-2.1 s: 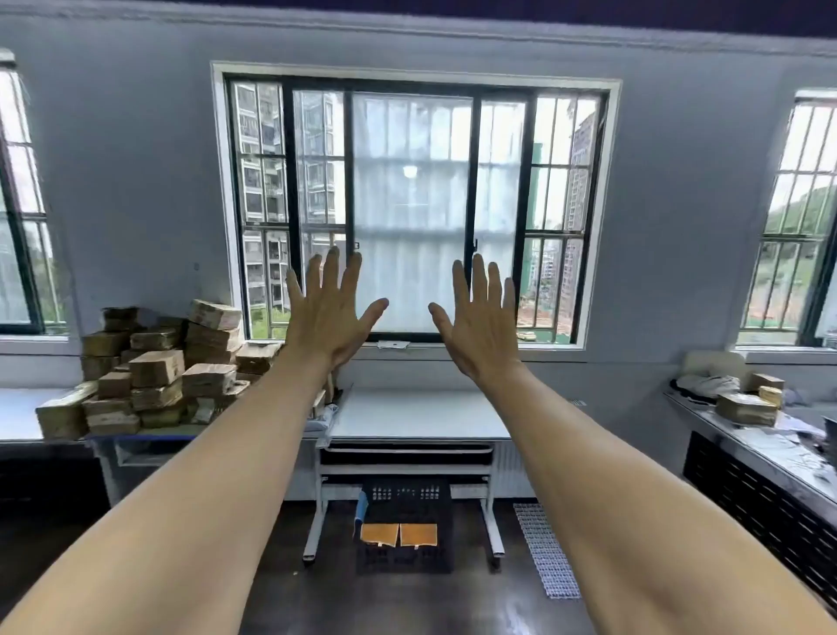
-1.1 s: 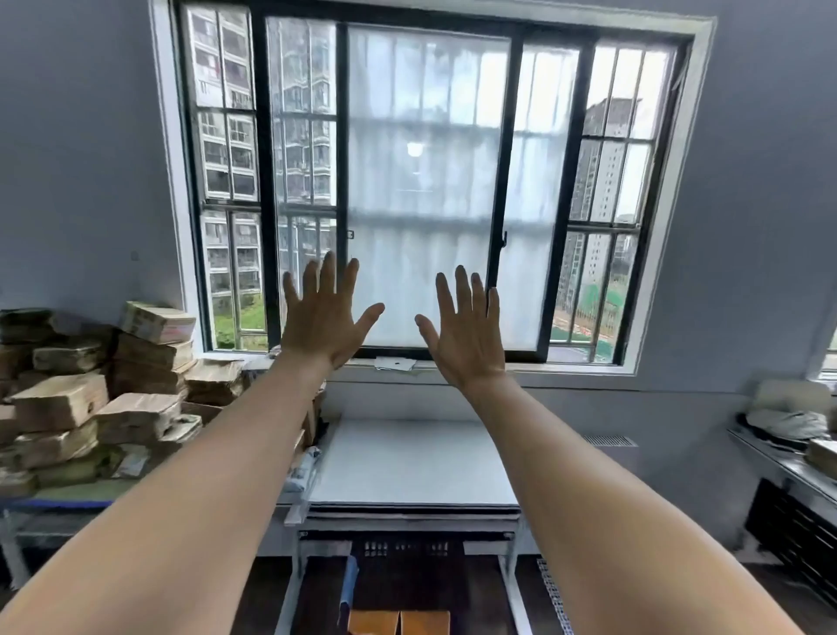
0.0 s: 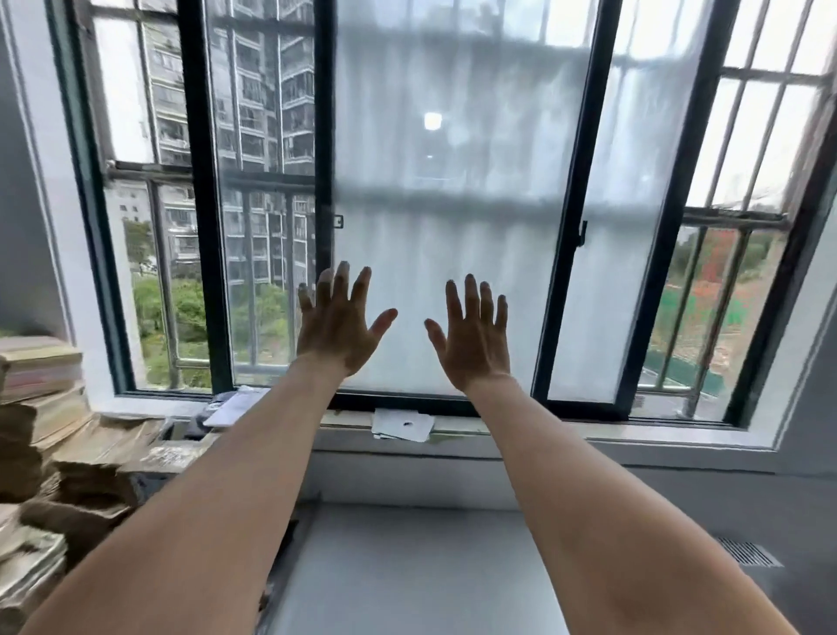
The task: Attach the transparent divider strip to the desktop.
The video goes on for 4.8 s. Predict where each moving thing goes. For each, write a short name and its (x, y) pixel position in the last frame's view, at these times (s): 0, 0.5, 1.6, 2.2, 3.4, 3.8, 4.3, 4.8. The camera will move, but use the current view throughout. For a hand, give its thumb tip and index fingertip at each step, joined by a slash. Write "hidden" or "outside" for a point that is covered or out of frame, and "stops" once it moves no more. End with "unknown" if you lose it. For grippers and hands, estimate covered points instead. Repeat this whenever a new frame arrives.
transparent plastic divider strip: hidden hidden hidden hidden (292, 570) (291, 563) (299, 554) (303, 525)
left hand: (391, 309)/(362, 267) (384, 302)/(365, 274) (363, 410)/(348, 393) (319, 499)/(304, 501) (287, 569)/(287, 579) (284, 562)/(283, 571) (296, 547)/(297, 557) (299, 542)/(297, 551)
right hand: (430, 321)/(454, 284) (417, 305)/(434, 279) (365, 410)/(378, 390) (324, 488)/(338, 468) (307, 534)/(308, 537) (299, 526)/(304, 535) (310, 529)/(311, 537) (321, 465)/(323, 474)

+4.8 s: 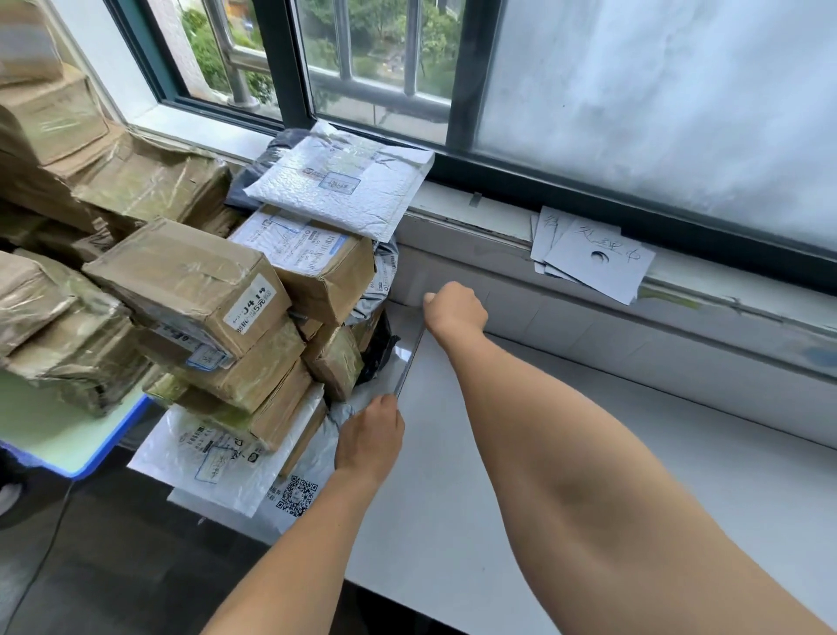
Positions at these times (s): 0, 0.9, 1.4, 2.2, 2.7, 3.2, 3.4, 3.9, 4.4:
transparent plastic divider strip: (402, 381) (448, 421) (561, 453) (787, 522) outside outside outside outside outside
left hand: (393, 404)/(391, 411) (441, 408)/(445, 421) (530, 437)/(530, 439) (691, 490)/(699, 506) outside outside outside outside outside
right hand: (436, 298)/(438, 310) (451, 366)/(456, 386) (547, 458)/(533, 454) (706, 541)/(699, 543) outside outside outside outside outside

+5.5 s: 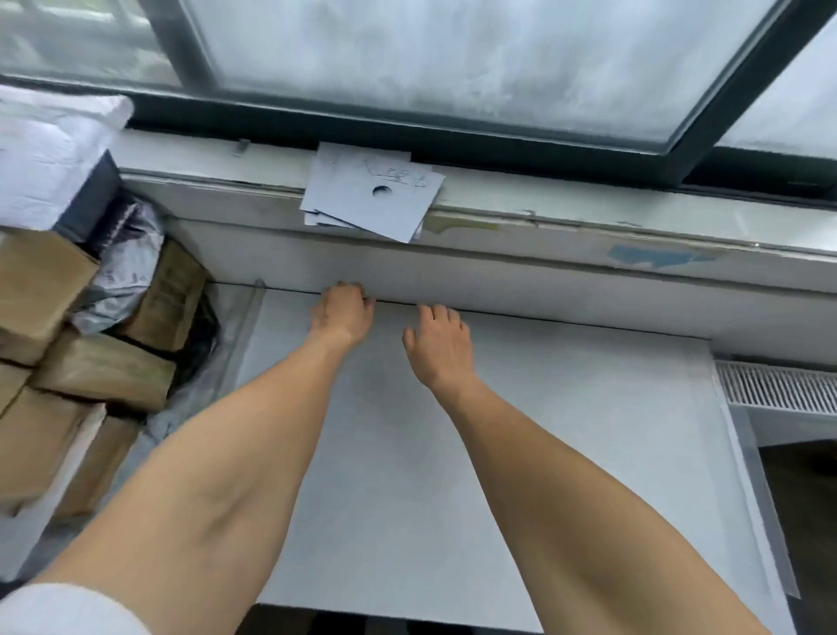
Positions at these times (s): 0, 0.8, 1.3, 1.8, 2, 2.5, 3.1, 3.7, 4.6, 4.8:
transparent plastic divider strip: hidden (211, 390) (219, 392) (213, 391) (208, 392) (194, 389) (200, 387) (204, 389) (209, 416) (250, 417)
left hand: (367, 295)/(358, 304) (222, 343)/(220, 353) (226, 344)/(229, 346) (196, 343)/(212, 342) (197, 337)/(215, 336) (193, 334)/(204, 333) (209, 328)/(207, 335) (232, 344)/(217, 351) (224, 295)/(227, 304) (270, 292)/(269, 305)
right hand: (413, 325)/(422, 309) (206, 409)/(205, 420) (212, 406)/(205, 413) (192, 407)/(195, 408) (195, 404)/(193, 411) (195, 395)/(198, 395) (184, 408)/(200, 383) (201, 410)/(196, 408) (214, 388)/(227, 415) (265, 396)/(267, 417)

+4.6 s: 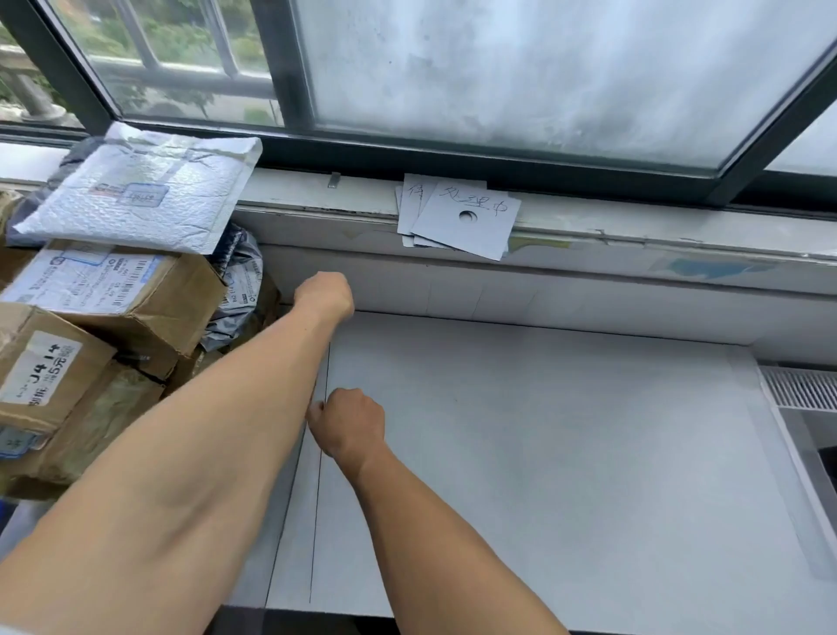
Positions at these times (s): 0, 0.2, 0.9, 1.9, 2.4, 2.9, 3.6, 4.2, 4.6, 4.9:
transparent plastic divider strip: (318, 426) (354, 425) (523, 455) (703, 450) (678, 443) (673, 441) (675, 444) (680, 458) stops
left hand: (326, 312)/(329, 320) (367, 309)/(368, 320) (532, 394)/(533, 415) (717, 397)/(724, 415) (685, 392)/(693, 405) (681, 392)/(690, 406) (685, 363)/(660, 383) (532, 326)/(511, 333) (376, 347)/(365, 345) (304, 373)/(292, 376)
right hand: (321, 399)/(333, 425) (366, 406)/(373, 425) (543, 434)/(544, 437) (747, 484)/(748, 481) (728, 477)/(718, 469) (720, 475)/(712, 467) (712, 438)/(716, 439) (562, 371)/(565, 368) (428, 364)/(437, 358) (332, 399)/(345, 403)

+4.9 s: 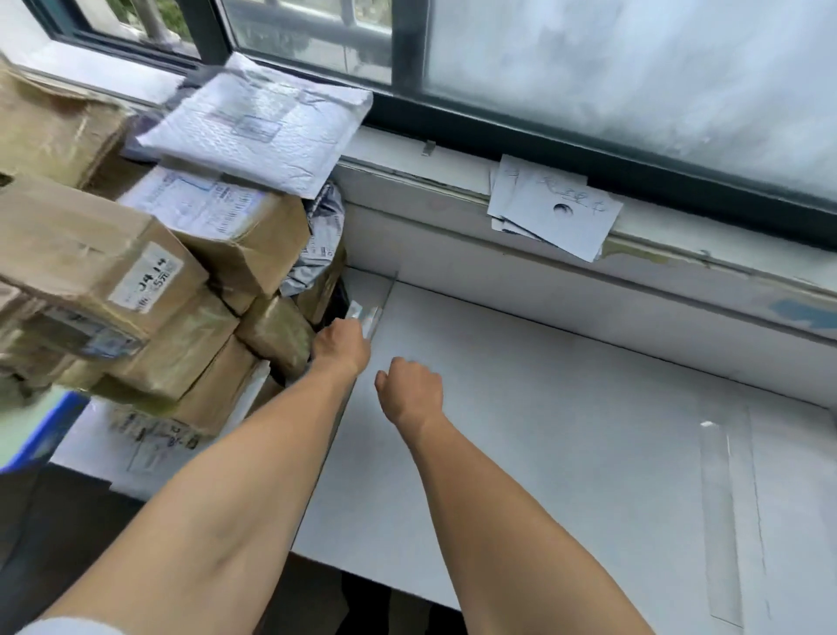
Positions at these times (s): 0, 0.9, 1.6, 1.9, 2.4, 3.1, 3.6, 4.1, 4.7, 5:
long transparent plastic divider strip: hidden (352, 400) (504, 460) (570, 486) (631, 503) (619, 498) (600, 494) (600, 494) (613, 500) (611, 499)
left hand: (362, 337)/(349, 338) (356, 333)/(365, 330) (534, 395)/(536, 392) (606, 424)/(607, 422) (656, 446)/(665, 449) (634, 435)/(640, 437) (624, 436)/(629, 434) (622, 435)/(624, 434) (636, 400)/(612, 409) (582, 366)/(557, 366)
right hand: (387, 368)/(397, 375) (344, 403)/(346, 411) (538, 460)/(531, 472) (610, 489)/(599, 503) (662, 501)/(674, 523) (652, 492)/(660, 512) (636, 487)/(625, 494) (636, 489)/(626, 495) (643, 448)/(651, 452) (603, 409)/(613, 400)

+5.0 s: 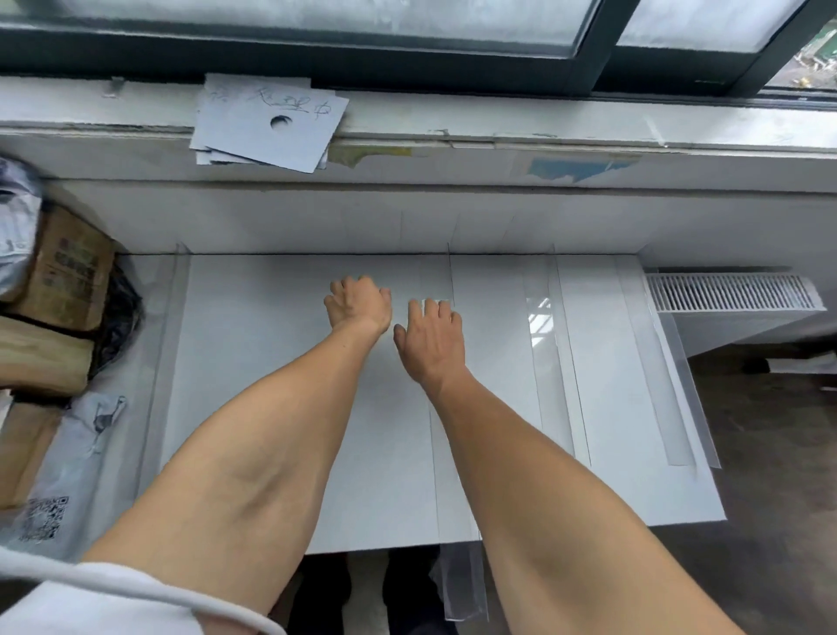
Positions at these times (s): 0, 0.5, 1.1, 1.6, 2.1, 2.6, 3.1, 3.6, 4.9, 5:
long transparent plastic divider strip: hidden hidden (143, 404) (141, 402) (149, 415) (276, 410) (324, 404) (319, 402) (305, 411) (300, 413)
left hand: (379, 285)/(364, 292) (182, 315)/(181, 315) (159, 340)/(150, 354) (151, 345)/(149, 346) (135, 333)/(155, 326) (276, 333)/(290, 329) (320, 342)/(331, 338) (314, 340)/(325, 334) (291, 298)/(292, 325) (254, 297)/(260, 312)
right hand: (401, 320)/(417, 309) (210, 338)/(234, 324) (142, 369)/(164, 375) (147, 391)/(143, 401) (157, 394)/(139, 402) (294, 391)/(285, 405) (345, 385)/(337, 399) (340, 386)/(331, 393) (298, 346)/(322, 347) (280, 334)/(298, 341)

